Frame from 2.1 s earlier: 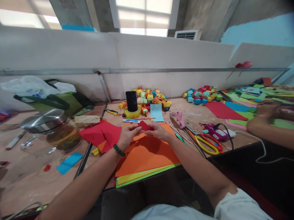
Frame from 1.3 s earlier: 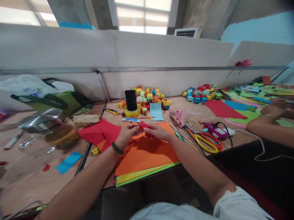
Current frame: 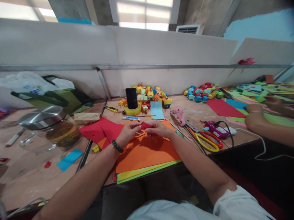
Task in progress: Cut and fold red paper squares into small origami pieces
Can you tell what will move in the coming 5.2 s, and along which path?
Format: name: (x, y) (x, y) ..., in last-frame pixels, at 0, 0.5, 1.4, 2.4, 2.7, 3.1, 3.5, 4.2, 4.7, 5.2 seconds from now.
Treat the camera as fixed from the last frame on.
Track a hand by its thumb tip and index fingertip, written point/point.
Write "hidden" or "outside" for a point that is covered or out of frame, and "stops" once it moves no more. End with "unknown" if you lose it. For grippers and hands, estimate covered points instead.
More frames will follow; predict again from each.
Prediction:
small folded red paper: (145, 126) (145, 130) (144, 132) (145, 132) (143, 126) (144, 125) (144, 128) (143, 136) (150, 133) (151, 136)
left hand: (145, 127)/(143, 127) (144, 131)/(142, 133) (145, 129)/(142, 133) (148, 133)/(144, 135) (144, 126)/(139, 128) (145, 129)/(140, 130) (148, 133)/(145, 136) (148, 129)/(148, 135) (150, 135)/(147, 134) (149, 140)/(149, 140)
right hand: (144, 130)/(145, 133) (144, 137)/(146, 138) (144, 138)/(147, 140) (143, 140)/(146, 141) (147, 124)/(149, 129) (148, 124)/(152, 128) (144, 130)/(146, 131) (145, 126)/(148, 129) (150, 126)/(155, 127) (153, 132)/(155, 129)

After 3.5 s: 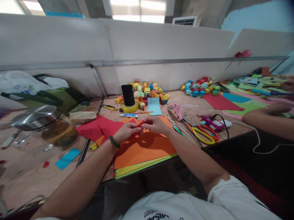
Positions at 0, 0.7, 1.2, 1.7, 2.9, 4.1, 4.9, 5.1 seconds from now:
small folded red paper: (141, 124) (139, 132) (147, 129) (149, 133) (149, 134) (149, 133) stops
left hand: (145, 129)/(143, 132) (145, 125)/(145, 131) (147, 131)/(144, 131) (147, 136)/(147, 136) (148, 137)/(147, 137) (148, 137)/(148, 135) (149, 136)/(149, 139) (151, 140)/(149, 140)
right hand: (140, 126)/(143, 127) (141, 122)/(145, 125) (147, 122)/(152, 123) (151, 128)/(153, 125) (148, 131)/(150, 128) (152, 134)/(150, 130) (153, 135)/(151, 131) (148, 129)/(153, 131)

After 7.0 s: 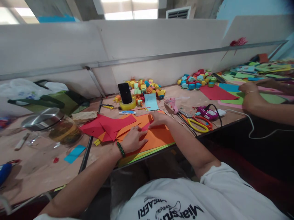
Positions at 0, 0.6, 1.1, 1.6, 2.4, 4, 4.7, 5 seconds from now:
small folded red paper: (146, 127) (143, 132) (145, 129) (146, 126) (149, 126) (147, 115) (147, 124) (148, 123)
left hand: (147, 140)/(148, 134) (147, 141)/(148, 134) (146, 141)/(146, 133) (147, 138)/(144, 137) (148, 130)/(145, 131) (142, 121)/(145, 122) (152, 127)/(151, 126) (148, 122)/(149, 122)

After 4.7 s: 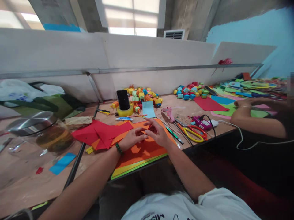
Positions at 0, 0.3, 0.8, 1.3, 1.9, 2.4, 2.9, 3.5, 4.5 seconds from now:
left hand: (149, 136)/(148, 134) (145, 130)/(146, 130) (145, 132)/(143, 133) (144, 130)/(142, 131) (139, 126)/(140, 124) (141, 129)/(141, 125) (137, 125)/(140, 126) (141, 129)/(139, 131) (137, 131)/(142, 125)
right hand: (146, 131)/(145, 119) (149, 129)/(149, 115) (144, 131)/(148, 126) (148, 128)/(147, 124) (150, 130)/(145, 128) (152, 129)/(144, 128) (149, 127)/(147, 125) (147, 128)/(145, 126) (152, 130)/(147, 129)

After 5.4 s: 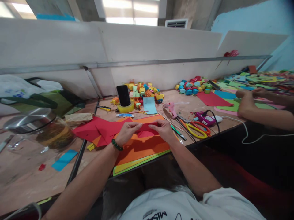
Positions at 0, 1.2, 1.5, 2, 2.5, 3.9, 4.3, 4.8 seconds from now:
left hand: (145, 125)/(144, 129) (140, 121)/(141, 124) (141, 123)/(140, 127) (140, 121)/(139, 129) (141, 121)/(134, 130) (143, 124)/(140, 130) (143, 126)/(142, 121) (142, 128)/(142, 118)
right hand: (148, 126)/(150, 127) (153, 120)/(155, 115) (148, 124)/(151, 116) (149, 124)/(151, 117) (149, 125)/(150, 118) (152, 121)/(154, 117) (150, 123)/(154, 113) (151, 126)/(151, 118)

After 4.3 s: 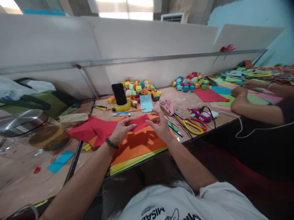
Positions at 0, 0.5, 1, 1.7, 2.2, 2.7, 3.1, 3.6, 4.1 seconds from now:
small folded red paper: (140, 123) (141, 126) (144, 128) (145, 133) (145, 134) (144, 134) (145, 135) (145, 136) (147, 136)
left hand: (139, 124)/(138, 120) (139, 126)/(138, 117) (142, 129)/(143, 120) (139, 129)/(143, 121) (138, 135)/(143, 130) (149, 155)/(145, 142) (144, 153)/(143, 144) (144, 156)/(143, 143) (151, 158)/(141, 142)
right hand: (147, 121)/(151, 111) (148, 124)/(148, 116) (147, 123)/(149, 117) (152, 138)/(147, 132) (149, 135)/(146, 126) (148, 136)/(150, 121) (158, 130)/(155, 123) (151, 135)/(151, 127) (153, 136)/(151, 131)

